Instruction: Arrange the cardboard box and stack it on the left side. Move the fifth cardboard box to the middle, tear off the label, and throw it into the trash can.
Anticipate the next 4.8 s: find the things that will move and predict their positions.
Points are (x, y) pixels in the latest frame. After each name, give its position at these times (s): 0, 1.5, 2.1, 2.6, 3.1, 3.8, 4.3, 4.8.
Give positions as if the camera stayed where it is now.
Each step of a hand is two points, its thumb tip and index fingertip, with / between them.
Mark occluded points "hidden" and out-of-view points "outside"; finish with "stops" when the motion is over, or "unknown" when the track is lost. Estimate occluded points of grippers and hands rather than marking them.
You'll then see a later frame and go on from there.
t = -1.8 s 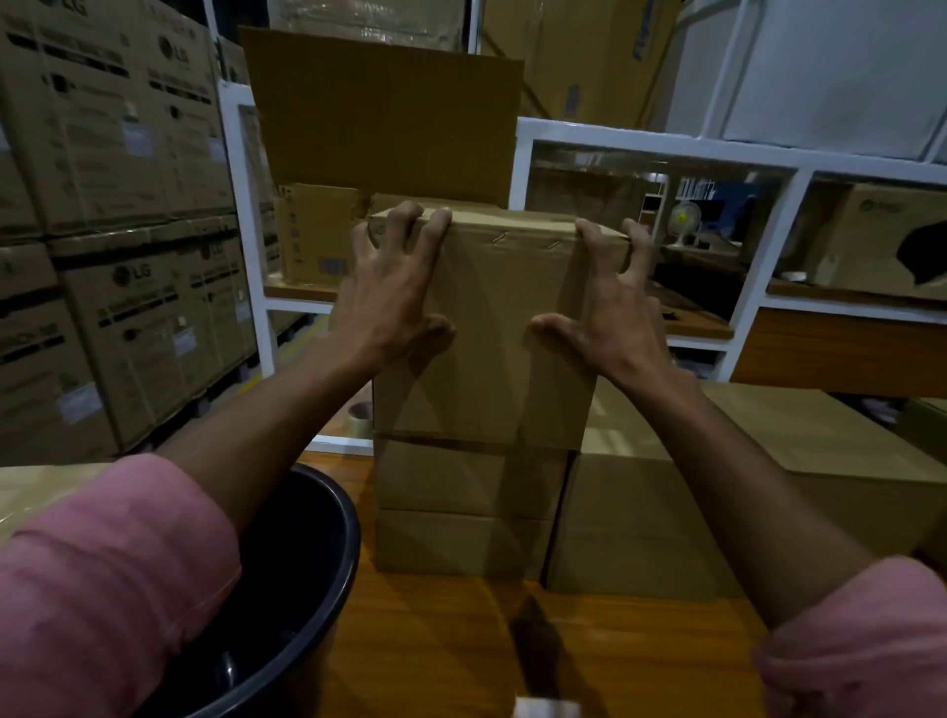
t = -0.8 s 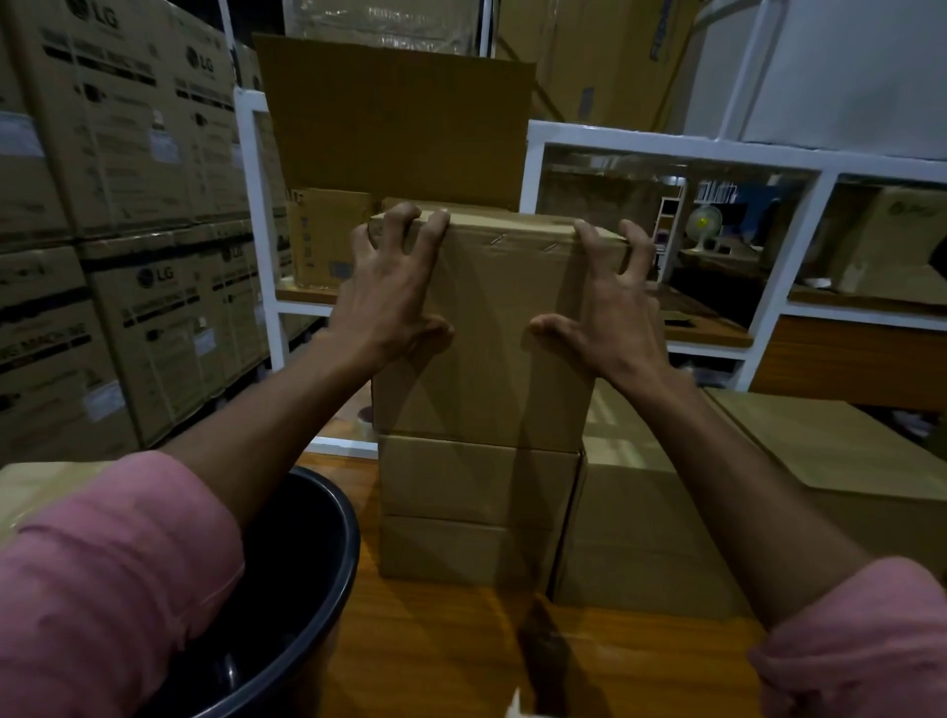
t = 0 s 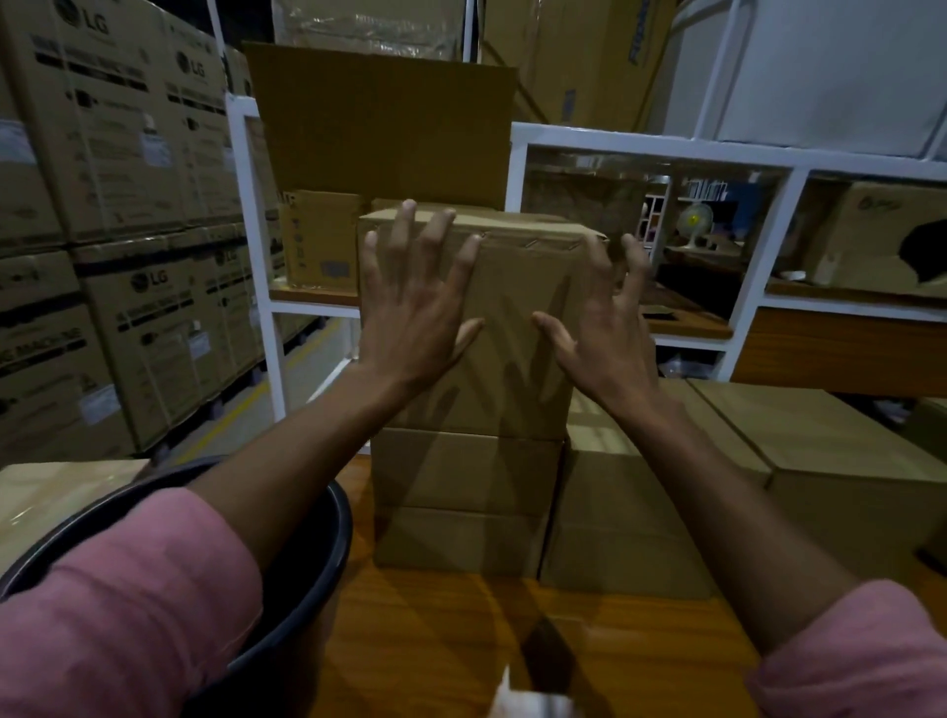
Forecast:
cardboard box with taped seam: (928, 444) (928, 444) (928, 444) (928, 444) (928, 444) (928, 444) outside outside
left hand: (480, 324)/(468, 234) (614, 502)/(607, 474) (752, 476)/(730, 448) (832, 477)/(773, 445) (815, 476)/(762, 441) outside outside outside
right hand: (536, 318)/(587, 235) (672, 475)/(652, 434) (749, 438)/(734, 426) (841, 442)/(823, 432) (829, 438)/(815, 435) outside outside outside

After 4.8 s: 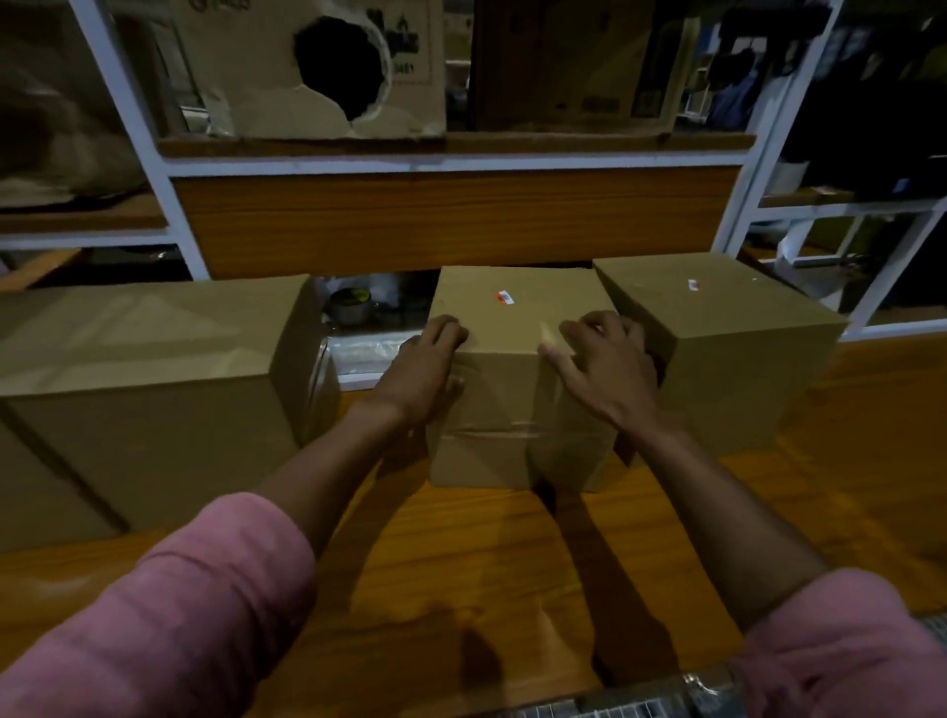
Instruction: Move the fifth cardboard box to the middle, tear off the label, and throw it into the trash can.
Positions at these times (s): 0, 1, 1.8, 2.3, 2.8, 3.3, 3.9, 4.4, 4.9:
cardboard box with taped seam: (521, 373) (474, 472) (418, 514) (409, 527) (334, 562) (121, 627) outside outside outside
small orange and white label: (505, 298) (391, 418) (289, 486) (292, 497) (195, 552) outside outside outside outside
left hand: (463, 384)/(463, 335) (336, 588)/(327, 491) outside/(172, 610) outside/(194, 614) outside/(107, 682) outside outside outside outside
right hand: (548, 348)/(561, 332) (426, 571)/(475, 474) (295, 696)/(381, 572) (336, 693)/(407, 561) outside/(338, 581) outside/(11, 671) outside outside outside

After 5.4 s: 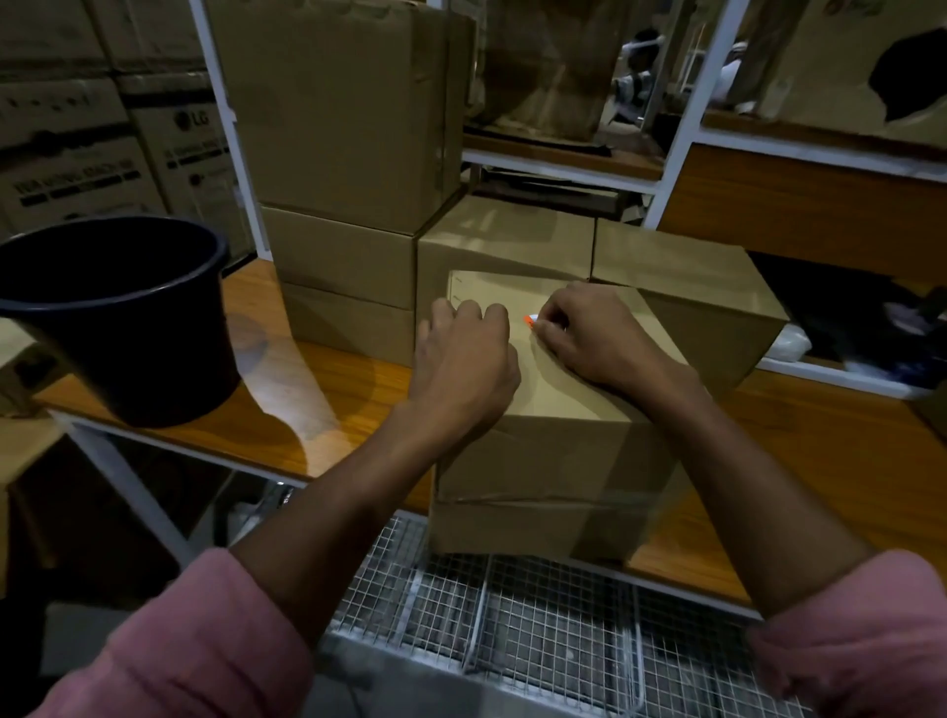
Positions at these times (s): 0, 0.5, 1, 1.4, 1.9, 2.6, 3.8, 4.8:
small orange and white label: (531, 320) (541, 313) (457, 257) (183, 217) hidden hidden hidden hidden
left hand: (503, 337)/(497, 327) (507, 333)/(502, 317) (419, 284)/(423, 278) (163, 236)/(153, 226) (90, 256)/(84, 259) (96, 261)/(86, 291) (121, 273)/(103, 303) (64, 239)/(61, 238)
right hand: (537, 321)/(540, 323) (558, 288)/(553, 304) (476, 239)/(474, 258) (207, 207)/(219, 224) (108, 257)/(109, 263) (128, 277)/(116, 280) (106, 251)/(131, 276) (109, 241)/(119, 246)

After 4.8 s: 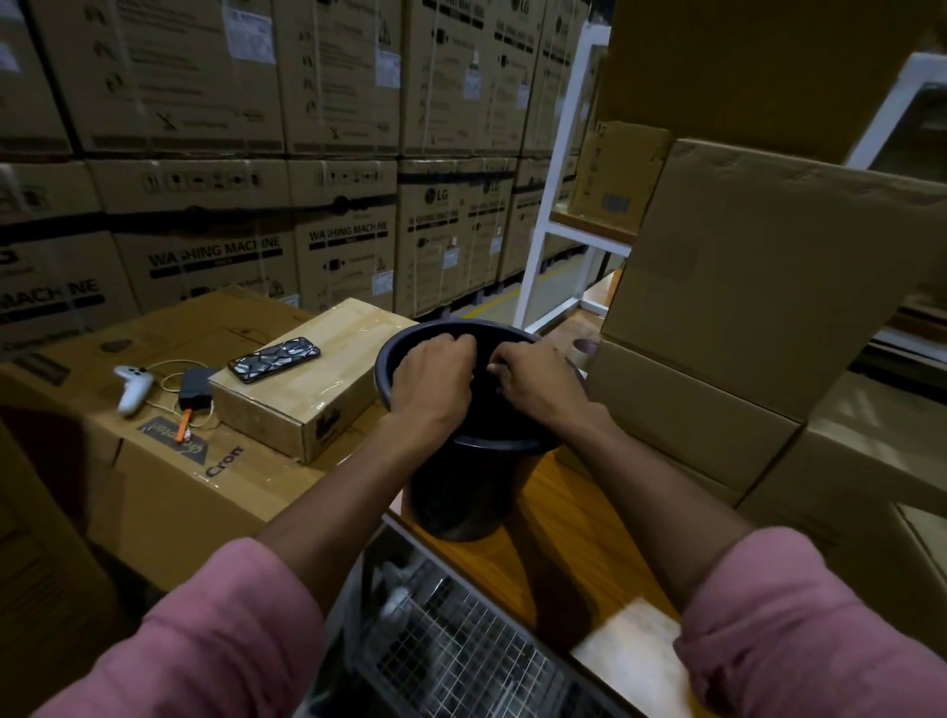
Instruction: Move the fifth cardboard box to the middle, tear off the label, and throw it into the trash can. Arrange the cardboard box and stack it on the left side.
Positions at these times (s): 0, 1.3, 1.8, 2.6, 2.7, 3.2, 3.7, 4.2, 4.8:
cardboard box with taped seam: (906, 577) (906, 577) (906, 577) (906, 577) (906, 577) (906, 577) (906, 577) outside outside
left hand: (467, 363)/(465, 361) outside outside outside outside outside outside outside outside
right hand: (493, 366)/(492, 369) outside outside outside outside outside outside outside outside

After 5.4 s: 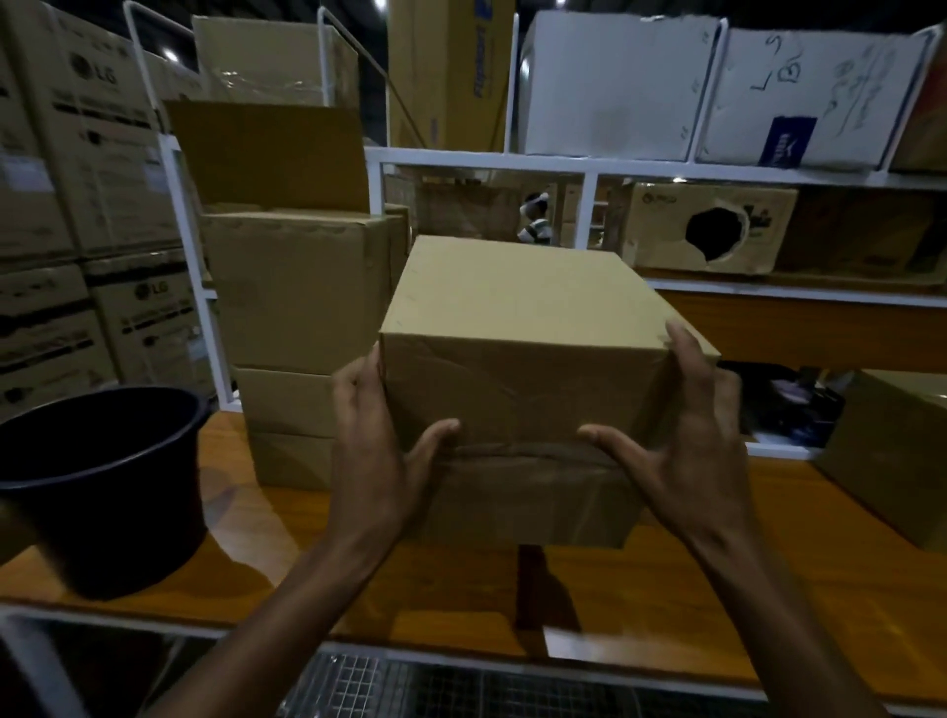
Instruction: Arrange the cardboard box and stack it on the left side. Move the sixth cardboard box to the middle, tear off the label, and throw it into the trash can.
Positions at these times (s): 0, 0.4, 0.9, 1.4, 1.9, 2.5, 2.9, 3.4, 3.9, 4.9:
cardboard box with taped seam: (530, 385) (508, 318) (486, 304) (468, 312) (469, 318) (474, 323) (429, 296) stops
brown cardboard box: (895, 452) (895, 452) (895, 452) (895, 452) (895, 452) (895, 452) (895, 452) (895, 452) (895, 452) outside
left hand: (453, 419)/(385, 346) (446, 305)/(390, 253) (434, 278)/(376, 209) (412, 277)/(370, 218) (390, 267)/(357, 216) (384, 272)/(359, 222) (442, 300)/(429, 260) (722, 399)/(710, 354) (937, 477)/(901, 431) outside
right hand: (588, 436)/(670, 324) (554, 314)/(622, 221) (516, 287)/(564, 219) (484, 287)/(526, 229) (476, 282)/(515, 226) (480, 288)/(529, 223) (510, 280)/(549, 233) (732, 359)/(750, 336) outside outside

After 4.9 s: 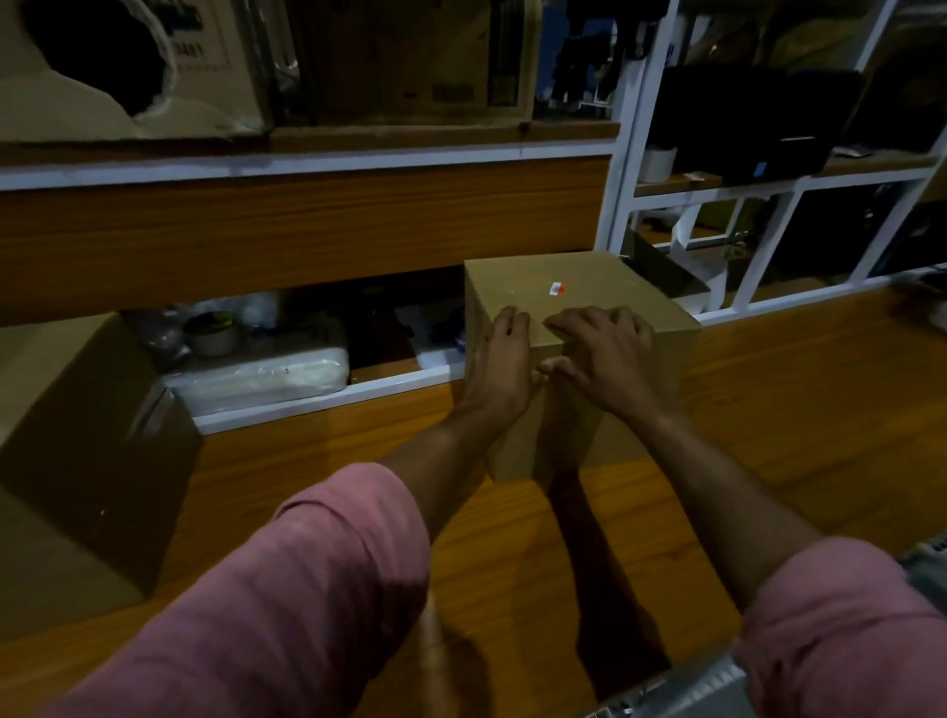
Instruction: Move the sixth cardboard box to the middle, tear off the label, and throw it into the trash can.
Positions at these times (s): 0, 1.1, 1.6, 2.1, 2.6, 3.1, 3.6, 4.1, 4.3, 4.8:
brown cardboard box: (577, 363) outside outside outside outside stops
small orange and white barcode label: (556, 289) (206, 535) outside outside outside outside outside outside outside outside
left hand: (541, 376)/(523, 313) outside outside unknown
right hand: (545, 360)/(552, 320) outside/(79, 712) unknown

